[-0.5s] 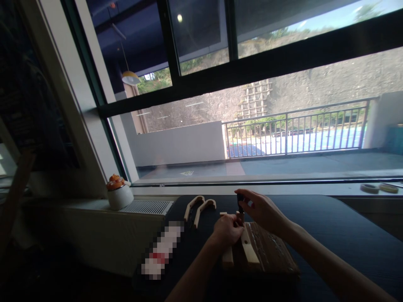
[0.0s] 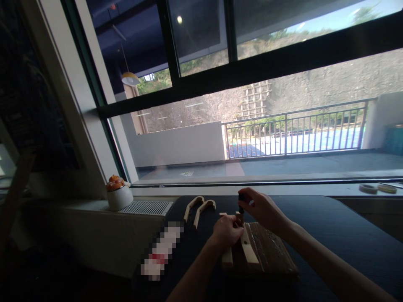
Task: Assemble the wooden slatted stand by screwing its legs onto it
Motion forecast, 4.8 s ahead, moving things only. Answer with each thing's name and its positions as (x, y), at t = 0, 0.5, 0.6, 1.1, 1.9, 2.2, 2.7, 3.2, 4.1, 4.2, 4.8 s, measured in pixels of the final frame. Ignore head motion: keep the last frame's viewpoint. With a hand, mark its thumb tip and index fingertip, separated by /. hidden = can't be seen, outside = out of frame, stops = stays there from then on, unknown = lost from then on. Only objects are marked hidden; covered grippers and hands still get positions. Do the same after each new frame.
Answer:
left hand: (242, 229)/(243, 228) (242, 229)/(243, 228) (242, 228)/(243, 228) (241, 228)/(244, 228) (243, 236)/(247, 236) (241, 230)/(245, 227) (244, 229)/(245, 229) (243, 229)/(245, 229) (241, 232)/(246, 229) (241, 231)/(246, 229) (257, 284)/(260, 263)

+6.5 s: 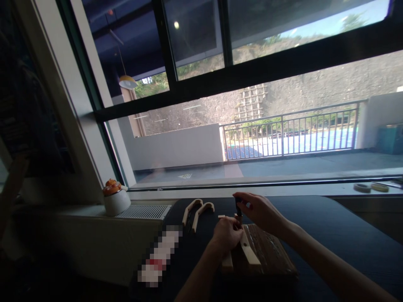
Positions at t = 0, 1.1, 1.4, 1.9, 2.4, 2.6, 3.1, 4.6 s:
right hand: (240, 203)/(233, 195) (240, 201)/(235, 196) (239, 203)/(234, 196) (237, 209)/(235, 206) (238, 208)/(237, 202) (240, 206)/(236, 194) (240, 204)/(233, 194) (237, 201)/(228, 195)

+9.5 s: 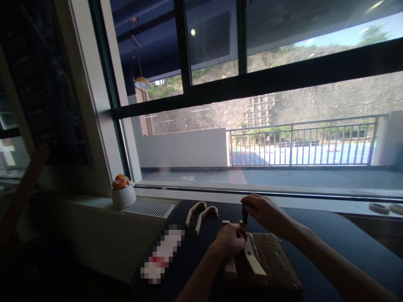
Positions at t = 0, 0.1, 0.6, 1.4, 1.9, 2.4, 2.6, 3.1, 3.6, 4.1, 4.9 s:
right hand: (246, 205)/(240, 204) (245, 206)/(240, 204) (245, 207)/(243, 205) (247, 206)/(240, 205) (247, 206)/(240, 204) (245, 207)/(245, 207) (248, 207)/(241, 204) (248, 209)/(244, 206) (244, 208)/(248, 209) (247, 208)/(240, 202) (245, 210)/(248, 210)

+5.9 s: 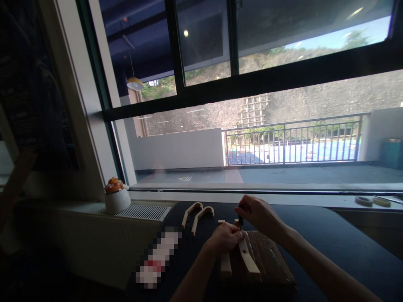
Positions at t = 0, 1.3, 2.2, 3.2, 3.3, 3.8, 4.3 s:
left hand: (243, 233)/(243, 242) (244, 234)/(244, 240) (243, 225)/(240, 219) (243, 223)/(243, 223) stops
right hand: (237, 208)/(242, 209) (237, 211)/(231, 208) (239, 205)/(234, 207) (241, 210)/(236, 211) stops

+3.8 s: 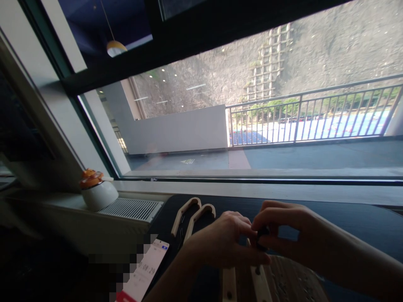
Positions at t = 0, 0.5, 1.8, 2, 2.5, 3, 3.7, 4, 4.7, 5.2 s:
right hand: (259, 240)/(254, 238) (262, 239)/(254, 239) (260, 233)/(256, 234) (258, 234)/(259, 233) (261, 236)/(260, 239) (265, 238)/(257, 244) (262, 236)/(259, 240) (259, 238)/(263, 240) (259, 240)/(261, 243) (259, 240)/(262, 245)

